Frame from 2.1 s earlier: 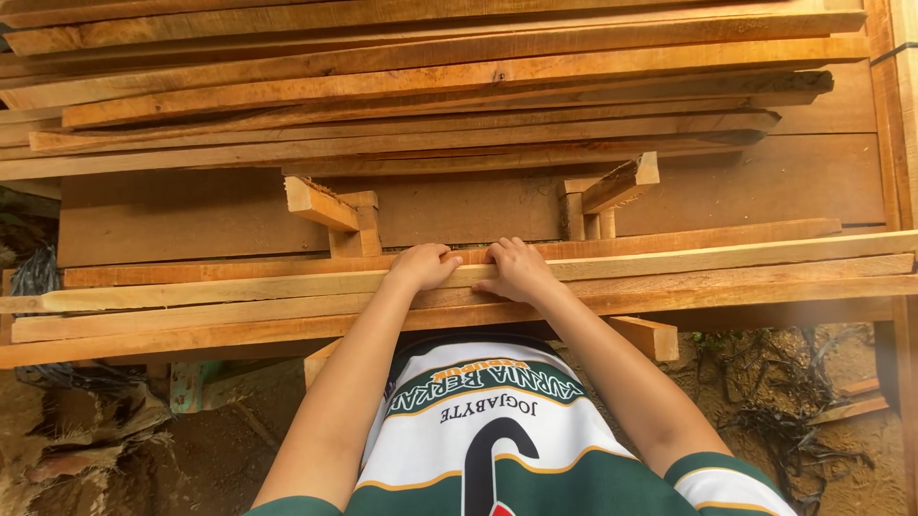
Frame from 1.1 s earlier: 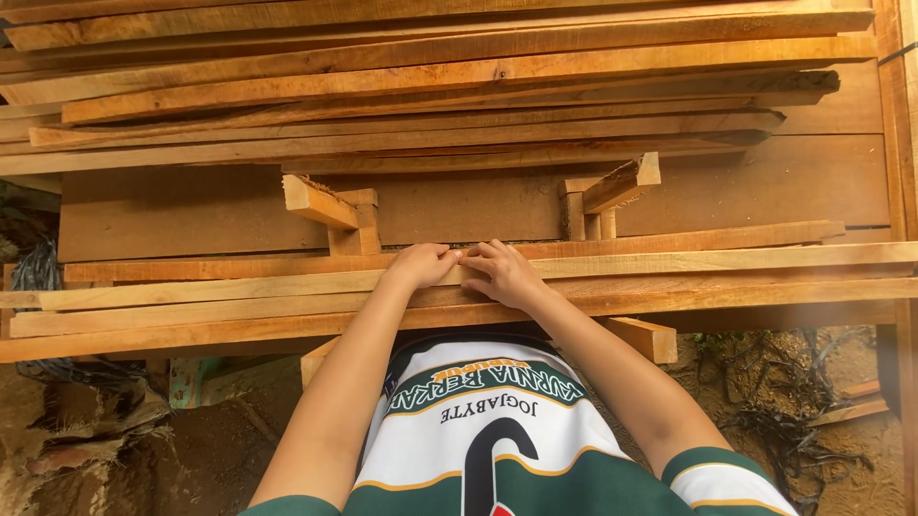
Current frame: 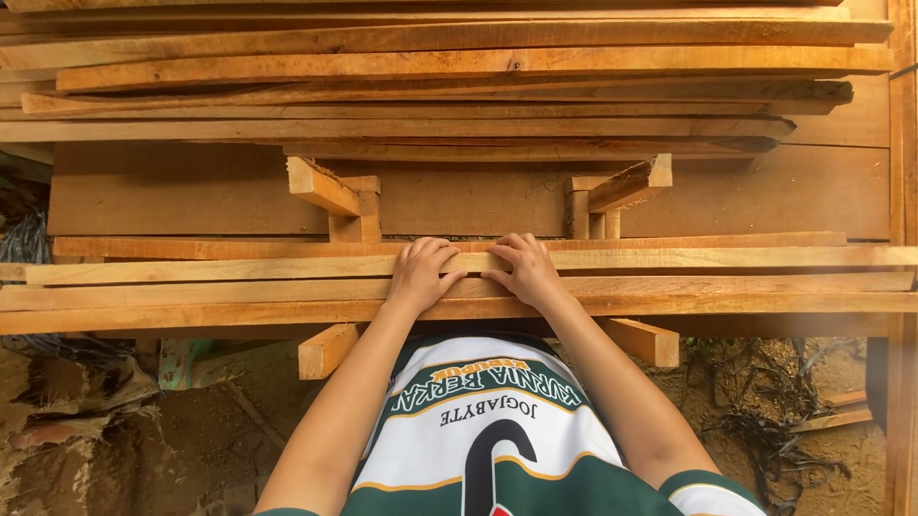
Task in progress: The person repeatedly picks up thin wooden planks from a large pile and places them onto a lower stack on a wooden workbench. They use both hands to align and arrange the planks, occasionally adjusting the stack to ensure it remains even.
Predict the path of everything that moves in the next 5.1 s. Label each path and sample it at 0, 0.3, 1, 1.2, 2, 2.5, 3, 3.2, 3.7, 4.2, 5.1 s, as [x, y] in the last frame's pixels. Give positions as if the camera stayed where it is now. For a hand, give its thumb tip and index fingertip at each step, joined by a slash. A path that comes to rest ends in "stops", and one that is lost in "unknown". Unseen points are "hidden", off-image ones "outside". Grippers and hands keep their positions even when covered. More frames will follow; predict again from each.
orange-brown wooden plank: [459, 308] [459, 308] [459, 308] [459, 308] [459, 308] [459, 308] [457, 305] [457, 285] [459, 247] [463, 238] [457, 247]
left hand: [462, 274]/[457, 253] [458, 279]/[454, 261] [459, 283]/[457, 261] [471, 248]/[456, 234] [476, 243]/[457, 259] [471, 247]/[459, 253] [468, 251]/[453, 243] [472, 264]/[458, 249] [452, 257]/[449, 246] [458, 249]/[442, 233] [457, 257]/[444, 241]
right hand: [487, 276]/[490, 253] [488, 278]/[489, 261] [481, 281]/[486, 259] [485, 280]/[491, 261] [477, 280]/[479, 262] [474, 284]/[477, 264] [485, 324]/[486, 296] [491, 299]/[494, 276] [486, 250]/[490, 239] [477, 247]/[487, 233] [471, 256]/[480, 240]

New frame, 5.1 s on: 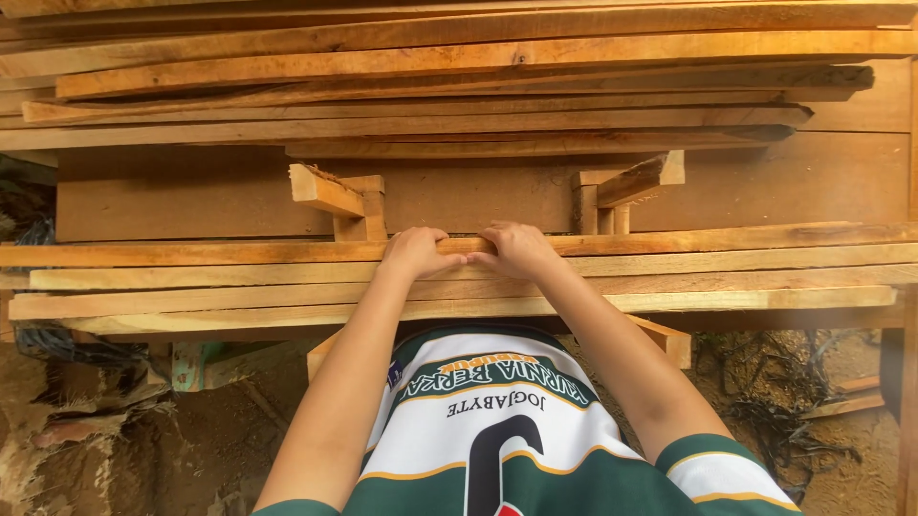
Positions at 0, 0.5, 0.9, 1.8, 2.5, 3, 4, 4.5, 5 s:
left hand: [460, 260]/[446, 242] [461, 254]/[442, 238] [463, 221]/[449, 242] [467, 224]/[453, 237] [470, 255]/[453, 228] [466, 255]/[447, 233] [468, 273]/[448, 234] [455, 322]/[459, 259] [439, 318]/[456, 261]
right hand: [474, 258]/[483, 241] [482, 224]/[505, 242] [493, 225]/[509, 241] [492, 221]/[502, 231] [486, 236]/[500, 230] [486, 241]/[501, 234] [482, 263]/[502, 227] [473, 304]/[499, 240] [486, 320]/[486, 251]

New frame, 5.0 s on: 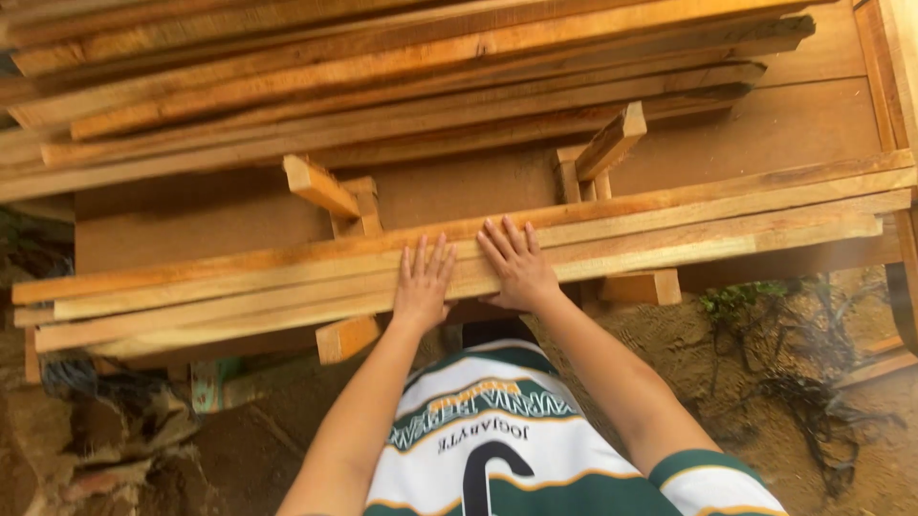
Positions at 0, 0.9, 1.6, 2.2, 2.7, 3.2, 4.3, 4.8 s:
pale yellow wooden plank: [473, 249] [473, 249] [473, 249] [472, 214] [464, 190] [468, 197] stops
orange-brown wooden plank: [462, 231] [462, 231] [462, 231] [465, 194] [456, 168] [457, 176] [443, 174] [441, 170]
bundle of thin wooden planks: [466, 265] [466, 265] [476, 258] [472, 226] [464, 203] [467, 208] [449, 214] [451, 213]
left hand: [444, 308]/[452, 249] [453, 301]/[460, 258] [405, 278]/[409, 298] [393, 220]/[411, 245] [395, 189]/[411, 230] [468, 239]/[450, 202] [466, 252]/[462, 193] [461, 253]/[459, 192]
right hand: [488, 302]/[479, 234] [481, 299]/[472, 242] [558, 274]/[555, 295] [558, 204]/[549, 228] [555, 180]/[541, 208] [481, 243]/[487, 195] [436, 163]/[483, 172] [439, 157]/[475, 165]

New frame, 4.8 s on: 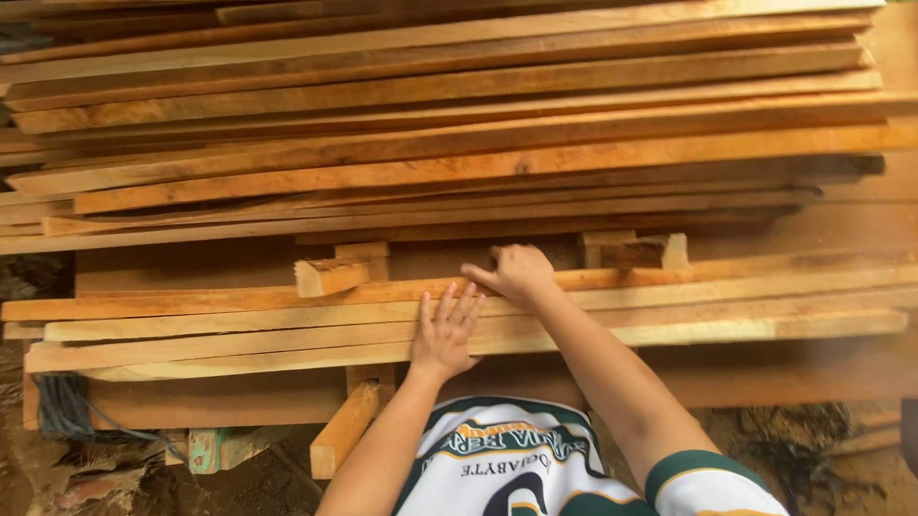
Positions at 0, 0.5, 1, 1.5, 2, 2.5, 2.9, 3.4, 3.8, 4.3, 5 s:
pale yellow wooden plank: [480, 307] [480, 307] [515, 300] [509, 298] [496, 313] [454, 318] [439, 315] [470, 273] stops
orange-brown wooden plank: [466, 287] [498, 277] [510, 277] [500, 278] [482, 293] [438, 299] [422, 294] [458, 252] stops
bundle of thin wooden planks: [470, 318] [492, 308] [497, 313] [486, 311] [480, 307] [456, 324] [443, 326] [461, 315] [462, 278] stops
left hand: [476, 354]/[481, 298] [530, 311]/[514, 263] [565, 297]/[539, 272] [555, 298]/[544, 264] [458, 338]/[460, 380] [363, 329]/[387, 342] [360, 321]/[382, 325] [372, 323]/[400, 341] [387, 338]/[394, 357] [481, 384]/[476, 369] [562, 341]/[511, 306]
right hand: [465, 274]/[500, 272] [582, 332]/[555, 362] [605, 296]/[583, 312] [601, 297]/[574, 317] [480, 325]/[487, 295] [411, 339]/[446, 301] [410, 325]/[441, 298] [428, 339]/[432, 282] [486, 366]/[493, 321] [492, 379]/[503, 328] [686, 357]/[717, 313]

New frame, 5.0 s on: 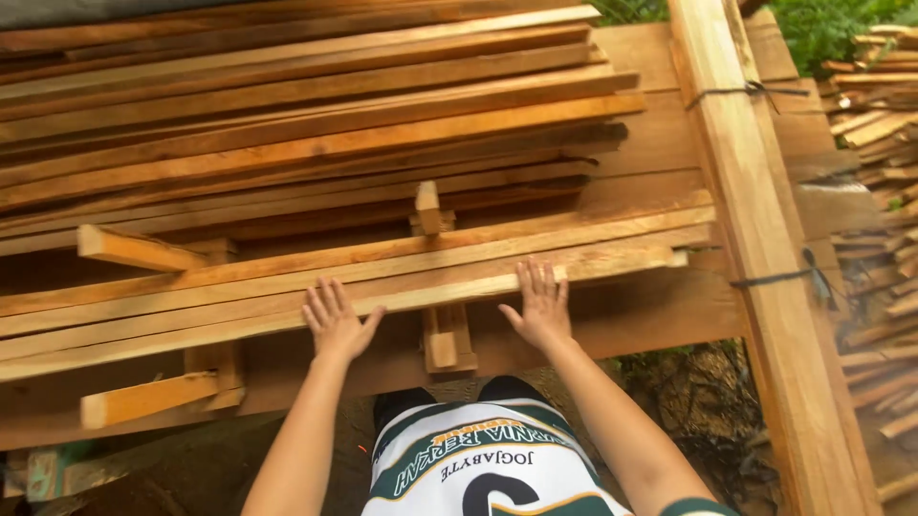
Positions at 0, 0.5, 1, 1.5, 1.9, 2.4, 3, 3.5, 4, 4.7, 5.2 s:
pale yellow wooden plank: [344, 274] [344, 274] [344, 274] [344, 274] [344, 274] [344, 274] [344, 274] [344, 274] [509, 222] [483, 225] [483, 225]
orange-brown wooden plank: [337, 257] [337, 257] [337, 257] [337, 257] [337, 257] [337, 257] [337, 257] [467, 227] [462, 226] [447, 228] [452, 231]
bundle of thin wooden planks: [344, 285] [344, 285] [344, 285] [344, 285] [344, 285] [344, 285] [344, 285] [344, 285] [475, 253] [479, 249] [473, 259]
left hand: [382, 306]/[335, 280] [381, 299]/[331, 277] [382, 287]/[332, 271] [520, 253]/[492, 228] [578, 283]/[532, 240] [582, 275]/[533, 243] [576, 272]/[530, 241] [567, 249]/[515, 234] [548, 240]/[512, 228] [541, 239]/[508, 227] [539, 241]/[509, 229]
right hand: [502, 309]/[520, 264] [504, 309]/[517, 259] [527, 295]/[539, 267] [616, 266]/[621, 252] [659, 271]/[659, 255] [679, 225]/[694, 192] [692, 190]/[714, 178] [681, 175]/[694, 174] [688, 172]/[691, 189] [671, 196]/[672, 196] [681, 214]/[681, 226]

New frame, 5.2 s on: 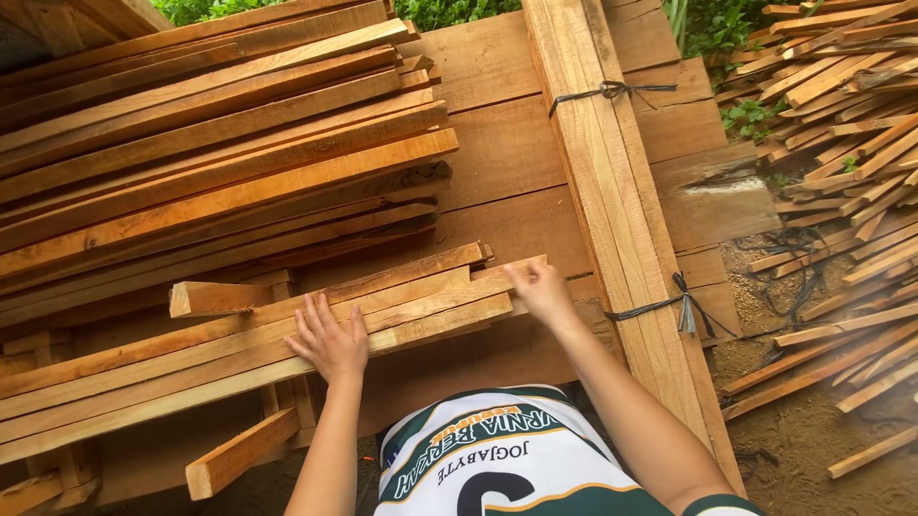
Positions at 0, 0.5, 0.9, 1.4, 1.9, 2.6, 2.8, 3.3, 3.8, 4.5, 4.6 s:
bundle of thin wooden planks: [251, 351] [241, 353] [246, 352] [241, 351] [236, 359] [245, 358] [243, 359] [229, 365] [232, 370] [238, 373] [241, 376]
right hand: [501, 268]/[517, 272] [521, 269]/[545, 257] [507, 247]/[539, 252] [473, 255]/[502, 254] [499, 263]/[531, 263] [468, 274]/[486, 278] [465, 275]/[481, 280] [472, 238]/[469, 253] [490, 251]/[472, 269] [486, 245]/[465, 266] [490, 241]/[470, 263]

